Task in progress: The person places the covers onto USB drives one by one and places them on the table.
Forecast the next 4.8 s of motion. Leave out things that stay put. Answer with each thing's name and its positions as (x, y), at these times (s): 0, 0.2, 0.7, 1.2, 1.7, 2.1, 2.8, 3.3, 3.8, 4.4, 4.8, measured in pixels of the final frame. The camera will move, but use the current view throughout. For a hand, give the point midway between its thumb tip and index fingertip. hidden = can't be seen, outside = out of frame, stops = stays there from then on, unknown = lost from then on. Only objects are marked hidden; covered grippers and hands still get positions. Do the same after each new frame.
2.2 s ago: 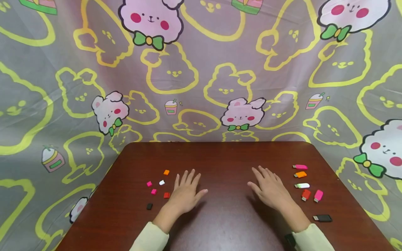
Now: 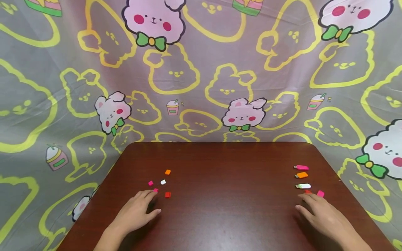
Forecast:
black USB drive: hidden hidden hidden (320, 219) (322, 219) (322, 219) (322, 221) (315, 218) (302, 210) (295, 209) (285, 206)
black USB cap: (151, 205) (151, 205) (151, 205) (150, 206) (150, 205) (150, 205) (151, 205) (154, 204) (165, 203) (175, 202) (182, 202)
left hand: (158, 202) (155, 207) (151, 208) (149, 208) (147, 208) (147, 209) (148, 209) (150, 209) (162, 207) (173, 206) (180, 206)
right hand: (297, 205) (299, 208) (312, 215) (318, 221) (322, 221) (325, 224) (326, 228) (316, 222) (301, 213) (294, 212) (284, 210)

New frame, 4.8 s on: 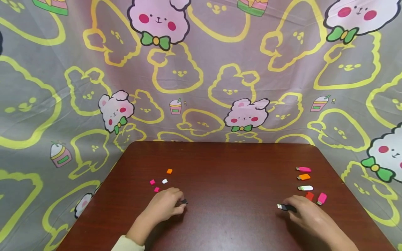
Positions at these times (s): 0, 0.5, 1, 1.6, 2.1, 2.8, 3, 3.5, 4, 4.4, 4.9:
black USB drive: (288, 208) (283, 207) (275, 205) (266, 205) (258, 205) (248, 206) (248, 206) (244, 206) (240, 208) stops
black USB cap: (184, 202) (191, 201) (200, 201) (207, 202) (212, 203) (218, 205) (219, 206) (223, 207) (225, 208) stops
left hand: (182, 205) (187, 204) (197, 204) (203, 205) (208, 207) (215, 208) (216, 208) (219, 209) (221, 210) stops
right hand: (286, 212) (281, 210) (274, 208) (266, 207) (257, 207) (248, 208) (247, 209) (243, 209) (239, 210) stops

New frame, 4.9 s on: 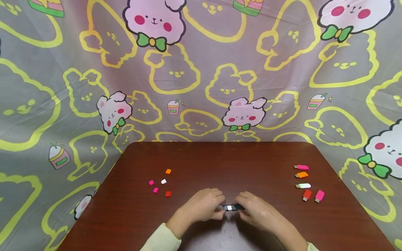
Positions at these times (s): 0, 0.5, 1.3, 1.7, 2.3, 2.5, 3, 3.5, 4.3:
black USB drive: (236, 207) (236, 207) (235, 207) (235, 207) (233, 208) (233, 207) (232, 212) (232, 213) (230, 215)
right hand: (236, 210) (235, 210) (235, 209) (235, 209) (234, 210) (234, 210) (233, 215) stops

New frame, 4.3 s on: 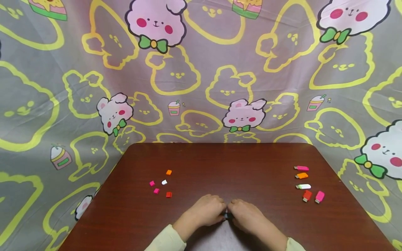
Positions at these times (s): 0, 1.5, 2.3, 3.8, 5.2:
left hand: (222, 218) (208, 202) (192, 199) (170, 194) (168, 198)
right hand: (234, 218) (250, 208) (266, 206) (301, 198) (305, 195)

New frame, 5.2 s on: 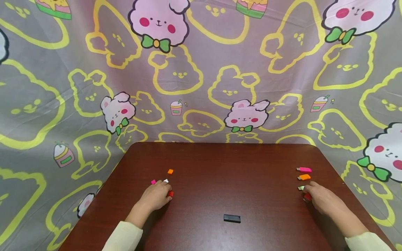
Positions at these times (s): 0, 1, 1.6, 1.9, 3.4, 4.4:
red USB drive: (308, 197) (300, 194) (279, 194) (270, 195) (248, 199) (239, 202)
red USB cap: (170, 194) (171, 193) (188, 194) (196, 196) (220, 200) (225, 201)
left hand: (169, 197) (169, 197) (186, 197) (194, 200) (216, 202) (222, 204)
right hand: (307, 197) (302, 198) (280, 197) (271, 198) (249, 201) (240, 204)

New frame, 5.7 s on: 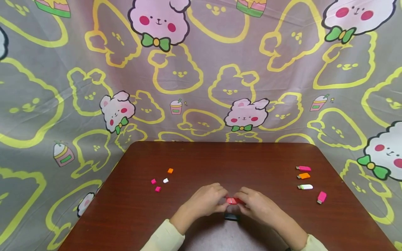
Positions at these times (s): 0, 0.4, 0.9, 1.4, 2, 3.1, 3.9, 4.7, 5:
left hand: (227, 202) (227, 201) (226, 200) (222, 201) (222, 205) (222, 208) (208, 196) (180, 196) (172, 194)
right hand: (235, 204) (234, 202) (232, 201) (231, 202) (234, 206) (234, 207) (247, 199) (271, 198) (284, 199)

